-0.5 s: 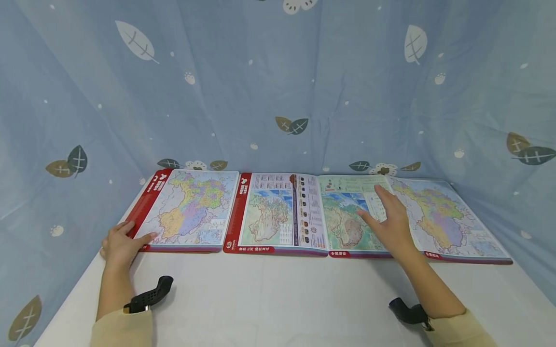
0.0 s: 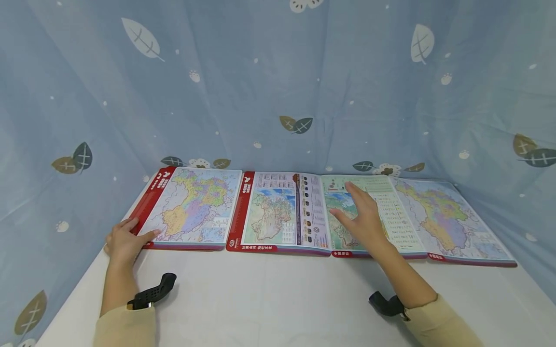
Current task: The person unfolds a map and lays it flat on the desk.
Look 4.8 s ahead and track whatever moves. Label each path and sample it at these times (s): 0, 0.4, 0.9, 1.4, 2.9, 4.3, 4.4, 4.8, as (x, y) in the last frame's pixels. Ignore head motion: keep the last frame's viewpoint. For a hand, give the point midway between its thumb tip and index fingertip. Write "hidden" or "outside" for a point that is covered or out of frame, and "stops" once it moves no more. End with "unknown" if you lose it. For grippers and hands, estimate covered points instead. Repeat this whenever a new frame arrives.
folding map with red border: (182, 206) (182, 206) (182, 206) (182, 206) (179, 205) (176, 204) (176, 203) (182, 193)
left hand: (137, 227) (137, 227) (137, 227) (138, 226) (126, 223) (119, 223) (118, 221) (121, 213)
right hand: (337, 199) (310, 199) (273, 203) (246, 207) (212, 217) (207, 216) (208, 214) (215, 205)

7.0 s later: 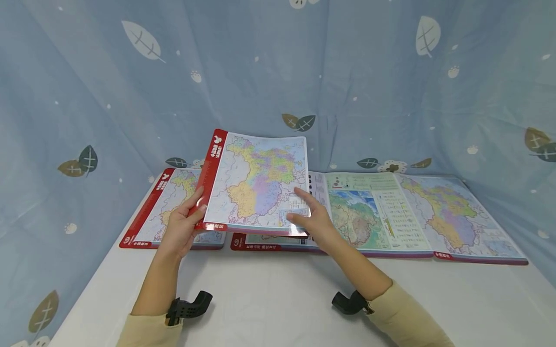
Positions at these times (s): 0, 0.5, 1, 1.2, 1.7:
folding map with red border: (256, 181) (274, 188) (285, 195) (286, 196) (291, 196)
left hand: (199, 196) (221, 202) (235, 211) (238, 214) (241, 220)

